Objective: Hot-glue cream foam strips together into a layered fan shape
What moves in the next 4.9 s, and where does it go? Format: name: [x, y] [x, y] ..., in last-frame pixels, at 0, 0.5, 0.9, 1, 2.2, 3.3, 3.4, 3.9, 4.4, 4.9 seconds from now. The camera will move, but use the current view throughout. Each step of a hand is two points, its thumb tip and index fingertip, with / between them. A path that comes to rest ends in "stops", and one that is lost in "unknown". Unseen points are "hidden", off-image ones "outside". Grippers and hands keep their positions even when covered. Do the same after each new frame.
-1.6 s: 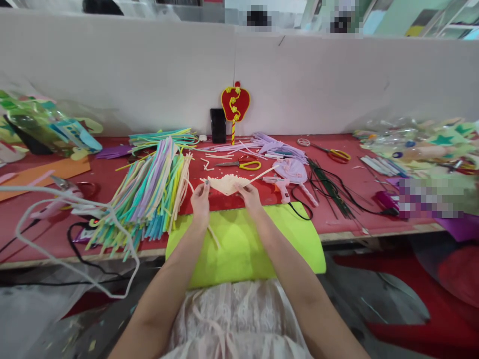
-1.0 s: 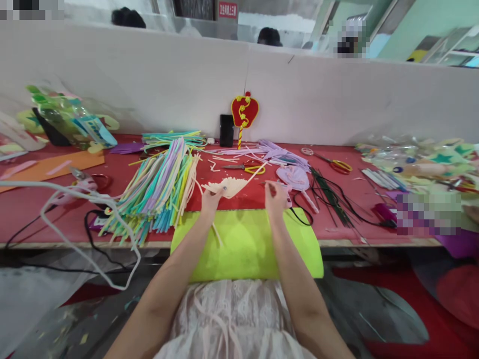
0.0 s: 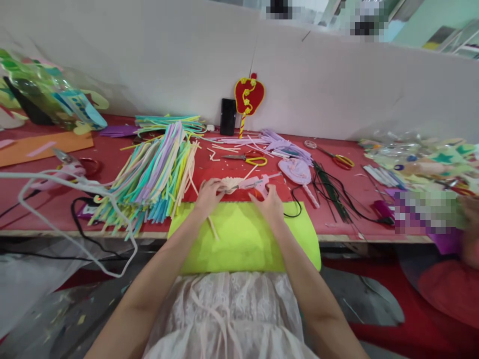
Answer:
pink hot glue gun: [259, 184] [256, 185] [256, 186] [256, 186] [257, 186] [282, 186] [282, 188] [282, 188] [282, 186] [295, 185]
right hand: [251, 195]/[264, 187] [253, 195]/[261, 188] [254, 196]/[260, 189] [254, 196]/[260, 189] [256, 196]/[262, 190] [270, 189]/[273, 184] [256, 192]/[258, 188] [239, 203]/[235, 194] [271, 192]/[270, 187] [292, 186]/[292, 182]

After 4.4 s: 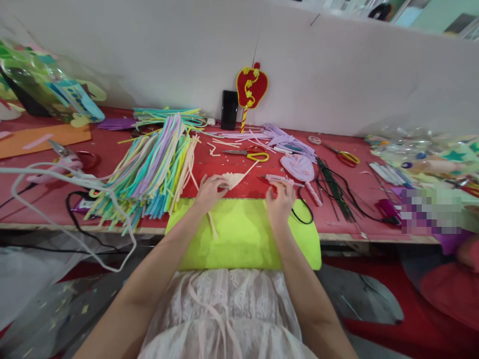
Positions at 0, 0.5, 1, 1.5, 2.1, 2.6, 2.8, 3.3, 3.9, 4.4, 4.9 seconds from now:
cream fan-shaped strip piece: [232, 179] [233, 179] [232, 179] [234, 178] [239, 161] stops
pink hot glue gun: [284, 182] [297, 182] [301, 185] stops
left hand: [227, 189]/[230, 186] [226, 189]/[229, 186] [226, 189]/[229, 185] [226, 189]/[229, 186] [223, 170]/[224, 169] [232, 174]/[232, 174] [234, 174]/[233, 175] stops
right hand: [272, 189]/[271, 183] [295, 182]/[295, 178] [246, 174]/[250, 173] [237, 177]/[240, 178] [253, 167]/[253, 166] [252, 168]/[253, 165] [251, 168]/[251, 166] [249, 168]/[249, 166] [247, 168]/[245, 170] stops

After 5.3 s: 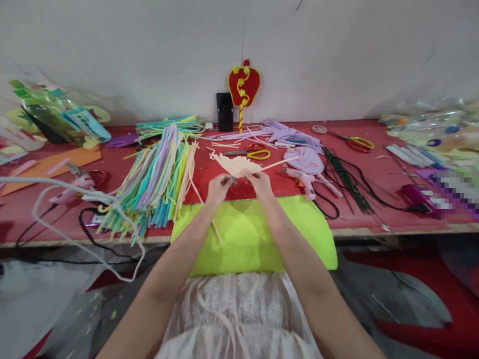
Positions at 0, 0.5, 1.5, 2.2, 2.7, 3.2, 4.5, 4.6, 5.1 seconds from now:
left hand: [234, 179]/[234, 180] [235, 179]/[234, 180] [235, 179]/[234, 181] [235, 179]/[235, 181] [235, 179]/[235, 181] [235, 180]/[234, 181] [225, 173]/[225, 176] [227, 173]/[226, 176] [213, 170]/[214, 173]
right hand: [244, 170]/[243, 174] [244, 170]/[243, 173] [243, 171]/[242, 174] [244, 171]/[243, 172] [244, 171]/[242, 171] [243, 171]/[242, 171] [248, 168]/[247, 169] [250, 168]/[249, 168] [252, 167]/[251, 168]

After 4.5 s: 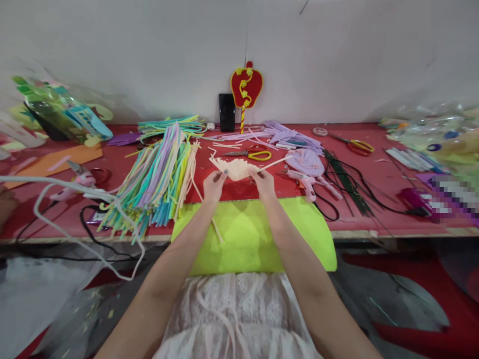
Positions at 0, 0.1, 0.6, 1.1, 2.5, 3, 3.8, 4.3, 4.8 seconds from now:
cream fan-shaped strip piece: [238, 170] [238, 169] [239, 169] [240, 168] [238, 175] [238, 175] [238, 175] [234, 181] [236, 184]
left hand: [226, 173]/[226, 176] [228, 173]/[227, 176] [215, 170]/[215, 173] [220, 171]/[220, 176] [227, 174]/[220, 168] stops
right hand: [250, 169]/[248, 170] [251, 168]/[250, 169] [253, 168]/[252, 168] [254, 167]/[253, 169] [250, 171]/[249, 173] [249, 171]/[249, 173] [248, 171]/[249, 175] [246, 172]/[248, 182] [253, 168]/[249, 175]

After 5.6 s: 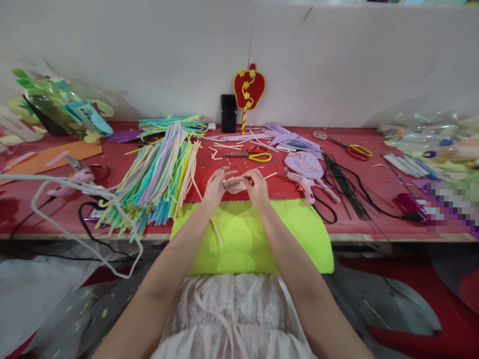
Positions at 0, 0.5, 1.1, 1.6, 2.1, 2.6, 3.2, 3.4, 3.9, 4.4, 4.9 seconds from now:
long cream strip: [212, 220] [212, 220] [202, 205] [246, 183] [252, 179] stops
left hand: [223, 170]/[229, 168] [218, 169]/[226, 170] [206, 192]/[198, 194] [240, 173]/[236, 179] [230, 176]/[228, 178] [234, 182]/[233, 180] [242, 190]/[240, 189] [241, 189]/[241, 188] [225, 179]/[224, 177] [219, 184]/[213, 181] [225, 183]/[223, 183]
right hand: [242, 177]/[241, 179] [253, 171]/[253, 174] [275, 178]/[276, 177] [245, 191]/[244, 181] [256, 179]/[254, 177] [250, 178]/[247, 185] [246, 181]/[244, 185] [246, 180]/[244, 185] [257, 174]/[252, 180] [248, 178]/[247, 184] [248, 178]/[247, 184]

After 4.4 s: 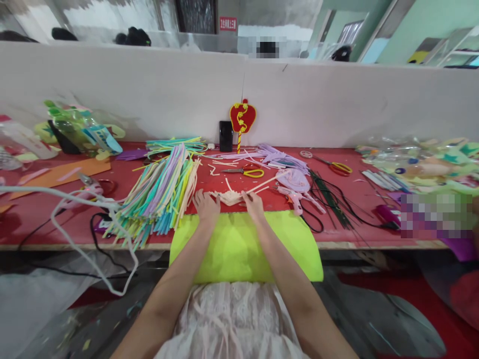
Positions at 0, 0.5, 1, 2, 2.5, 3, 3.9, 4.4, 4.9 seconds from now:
cream fan-shaped strip piece: [231, 197] [232, 195] [235, 187] stops
left hand: [217, 196]/[212, 194] [223, 195]/[221, 196] [226, 188]/[226, 187] [222, 186]/[225, 188] [230, 192]/[228, 188] [229, 191]/[229, 188] [231, 192]/[229, 194] stops

